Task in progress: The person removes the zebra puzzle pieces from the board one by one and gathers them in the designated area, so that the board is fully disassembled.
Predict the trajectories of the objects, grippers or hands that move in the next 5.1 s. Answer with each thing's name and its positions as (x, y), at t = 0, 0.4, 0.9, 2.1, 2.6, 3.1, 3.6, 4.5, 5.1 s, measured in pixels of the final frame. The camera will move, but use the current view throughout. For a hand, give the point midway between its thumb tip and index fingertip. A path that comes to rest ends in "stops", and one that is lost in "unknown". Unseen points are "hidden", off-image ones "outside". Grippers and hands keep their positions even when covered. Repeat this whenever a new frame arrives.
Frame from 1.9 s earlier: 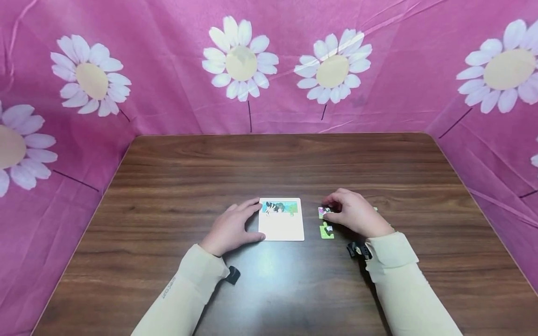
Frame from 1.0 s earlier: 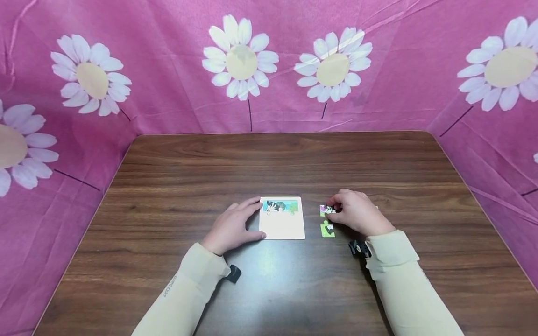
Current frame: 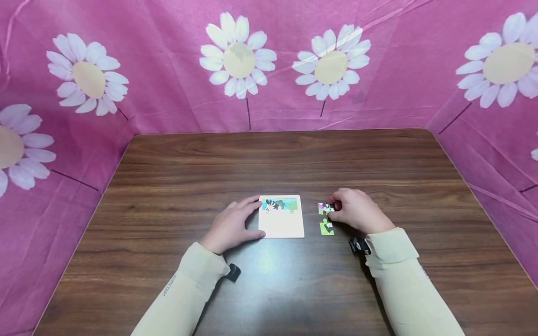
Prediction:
puzzle piece with pink zebra nose: (325, 208) (325, 209) (323, 207) (315, 205) (299, 211) (288, 216) (279, 218) (275, 219) (275, 220)
right hand: (336, 211) (336, 211) (333, 210) (326, 207) (309, 212) (298, 218) (289, 221) stops

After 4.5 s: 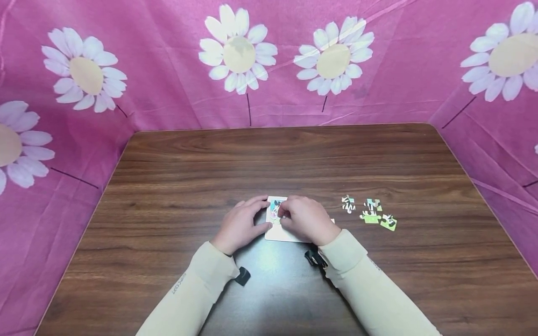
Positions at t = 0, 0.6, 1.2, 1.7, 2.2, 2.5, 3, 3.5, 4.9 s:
puzzle piece with zebra stripes: (348, 203) (348, 203) (348, 203) (348, 203) (348, 203) (348, 203) (349, 203) (349, 201) (301, 212)
left hand: (275, 215) (275, 217) (280, 227) (280, 228) (280, 228) (280, 227) (280, 227) (278, 228) (277, 218)
right hand: (288, 220) (286, 220) (292, 220) (287, 220) (316, 196) (346, 191) (362, 203) (359, 205) (312, 214)

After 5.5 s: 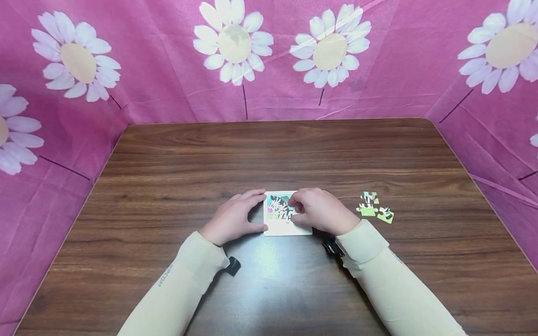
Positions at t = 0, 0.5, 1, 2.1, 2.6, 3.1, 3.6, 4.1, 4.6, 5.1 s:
right hand: (299, 214) (294, 212) (293, 215) (312, 209) (330, 205) (350, 203) (370, 201) (386, 199) stops

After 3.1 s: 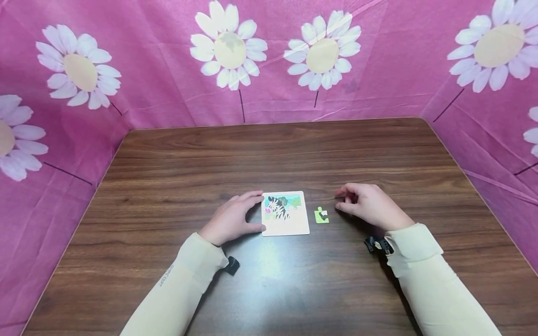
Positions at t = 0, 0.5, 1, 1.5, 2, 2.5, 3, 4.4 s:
puzzle piece with zebra tail: (364, 195) (364, 195) (365, 196) (365, 196) (361, 193) (337, 197) (319, 203) (296, 211)
right hand: (344, 202) (364, 200) (380, 197) (380, 199) (377, 197) (352, 200) (334, 206) (306, 214)

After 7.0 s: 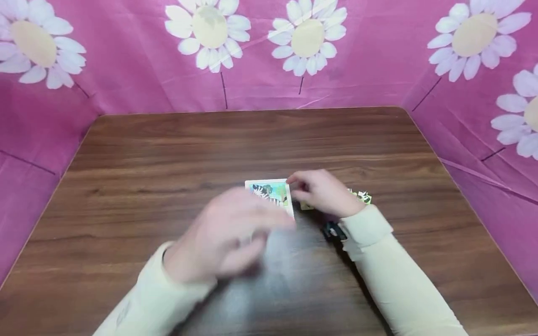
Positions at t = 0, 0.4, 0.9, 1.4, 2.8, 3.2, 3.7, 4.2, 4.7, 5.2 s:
green corner puzzle piece with hoof: (305, 204) (308, 201) (306, 201) (291, 203) (263, 212) stops
left hand: (278, 218) (251, 197) (256, 203) (257, 203) (260, 200) stops
right hand: (295, 191) (319, 201) (318, 205) (303, 206) (273, 216) (270, 215) (270, 214) (271, 209) (275, 209) (290, 207)

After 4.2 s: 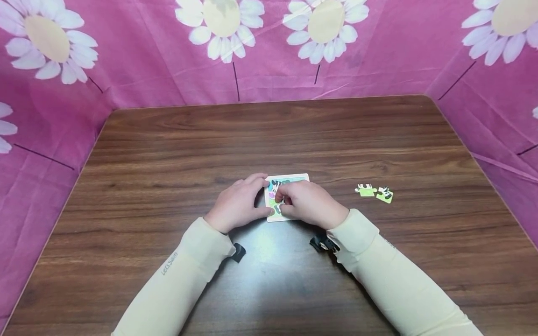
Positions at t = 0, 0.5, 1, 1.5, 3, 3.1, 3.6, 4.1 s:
green edge puzzle piece with zebra legs: (366, 190) (366, 190) (366, 190) hidden (365, 191) (362, 191) (333, 199) (312, 206)
right hand: (286, 207) (290, 206) (305, 204) (328, 199) (378, 193) (375, 193) (345, 201) (322, 206)

